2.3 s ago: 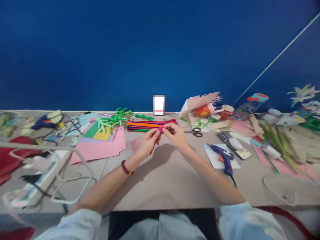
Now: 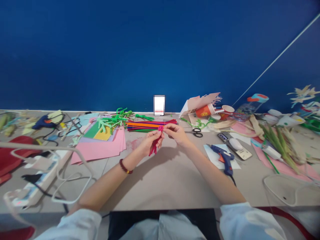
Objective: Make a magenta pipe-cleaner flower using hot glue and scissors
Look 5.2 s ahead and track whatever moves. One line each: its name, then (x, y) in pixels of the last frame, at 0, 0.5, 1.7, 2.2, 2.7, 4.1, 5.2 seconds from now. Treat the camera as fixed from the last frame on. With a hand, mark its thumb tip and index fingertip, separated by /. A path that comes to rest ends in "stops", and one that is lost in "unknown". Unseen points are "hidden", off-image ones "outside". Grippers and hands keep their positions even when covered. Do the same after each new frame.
left hand: (162, 132)/(163, 138) (162, 130)/(162, 130) (161, 130)/(161, 132) (163, 131)/(160, 130) (160, 129)/(159, 130) (160, 128)/(162, 132) (160, 129)/(162, 133)

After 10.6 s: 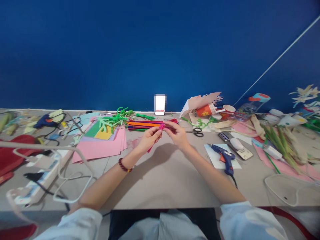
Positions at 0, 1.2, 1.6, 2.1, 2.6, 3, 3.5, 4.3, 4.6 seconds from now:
left hand: (163, 130)/(162, 133) (159, 127)/(162, 136) (161, 130)/(159, 138) (160, 127)/(162, 134) (164, 133)/(160, 127) (161, 129)/(161, 127) (161, 130)/(161, 127) (162, 131)/(161, 129) (161, 130)/(161, 130)
right hand: (164, 129)/(163, 123) (163, 131)/(159, 132) (164, 132)/(159, 131) (164, 131)/(165, 131) (164, 129)/(164, 130) (164, 129)/(164, 129) (163, 129)/(164, 128) (162, 130)/(163, 131) (162, 130)/(163, 131)

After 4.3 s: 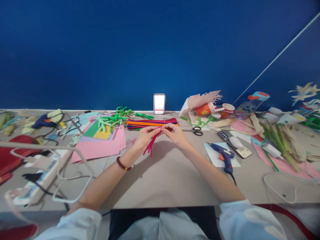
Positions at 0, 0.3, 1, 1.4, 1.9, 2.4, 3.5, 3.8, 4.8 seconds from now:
left hand: (161, 130)/(160, 128) (160, 129)/(160, 129) (161, 130)/(161, 127) (157, 125)/(160, 127) (160, 129)/(160, 125) (160, 130)/(161, 128) (161, 130)/(161, 126) (161, 129)/(161, 128) (161, 132)/(163, 127)

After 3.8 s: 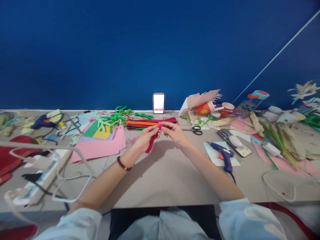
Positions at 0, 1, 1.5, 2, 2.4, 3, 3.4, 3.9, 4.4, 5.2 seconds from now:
right hand: (162, 128)/(160, 124) (161, 128)/(161, 127) (163, 128)/(162, 124) (163, 131)/(161, 129) (163, 129)/(161, 128) (162, 129)/(161, 128) (163, 132)/(160, 131) (161, 132)/(161, 127) stops

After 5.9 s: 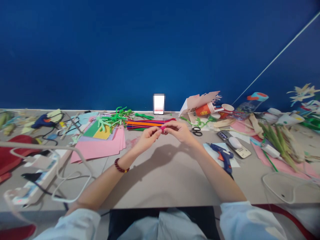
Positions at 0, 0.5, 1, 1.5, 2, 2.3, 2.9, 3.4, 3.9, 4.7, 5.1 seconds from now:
magenta pipe-cleaner bunch: (159, 132) (158, 133) (156, 136) (157, 130) (155, 131) (155, 131) (154, 128) (154, 123) stops
left hand: (163, 131)/(163, 135) (163, 133)/(164, 138) (160, 129)/(157, 138) (161, 129)/(160, 125) (160, 132)/(161, 128) (160, 131)/(160, 128) (159, 130)/(159, 124) (160, 132)/(162, 128) (161, 132)/(162, 128) stops

